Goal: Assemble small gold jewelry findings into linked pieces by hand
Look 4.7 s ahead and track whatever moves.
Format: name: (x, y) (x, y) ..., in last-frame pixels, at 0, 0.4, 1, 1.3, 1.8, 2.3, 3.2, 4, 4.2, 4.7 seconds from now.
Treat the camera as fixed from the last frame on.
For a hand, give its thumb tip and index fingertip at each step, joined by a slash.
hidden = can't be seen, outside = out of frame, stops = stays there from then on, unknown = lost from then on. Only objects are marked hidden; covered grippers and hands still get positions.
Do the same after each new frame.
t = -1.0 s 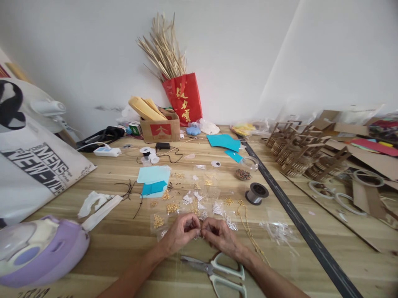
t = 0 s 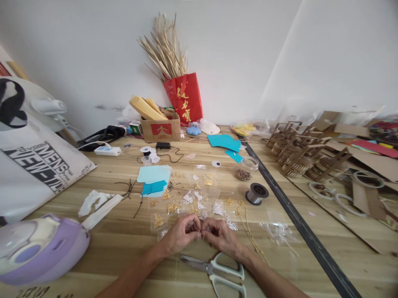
left hand: (201, 236)/(199, 233) (201, 235)/(199, 232) (201, 234)/(201, 234) (202, 236)/(201, 234) (200, 233)/(201, 235) (199, 233)/(201, 235) (200, 229)/(198, 233) (198, 224)/(199, 228) stops

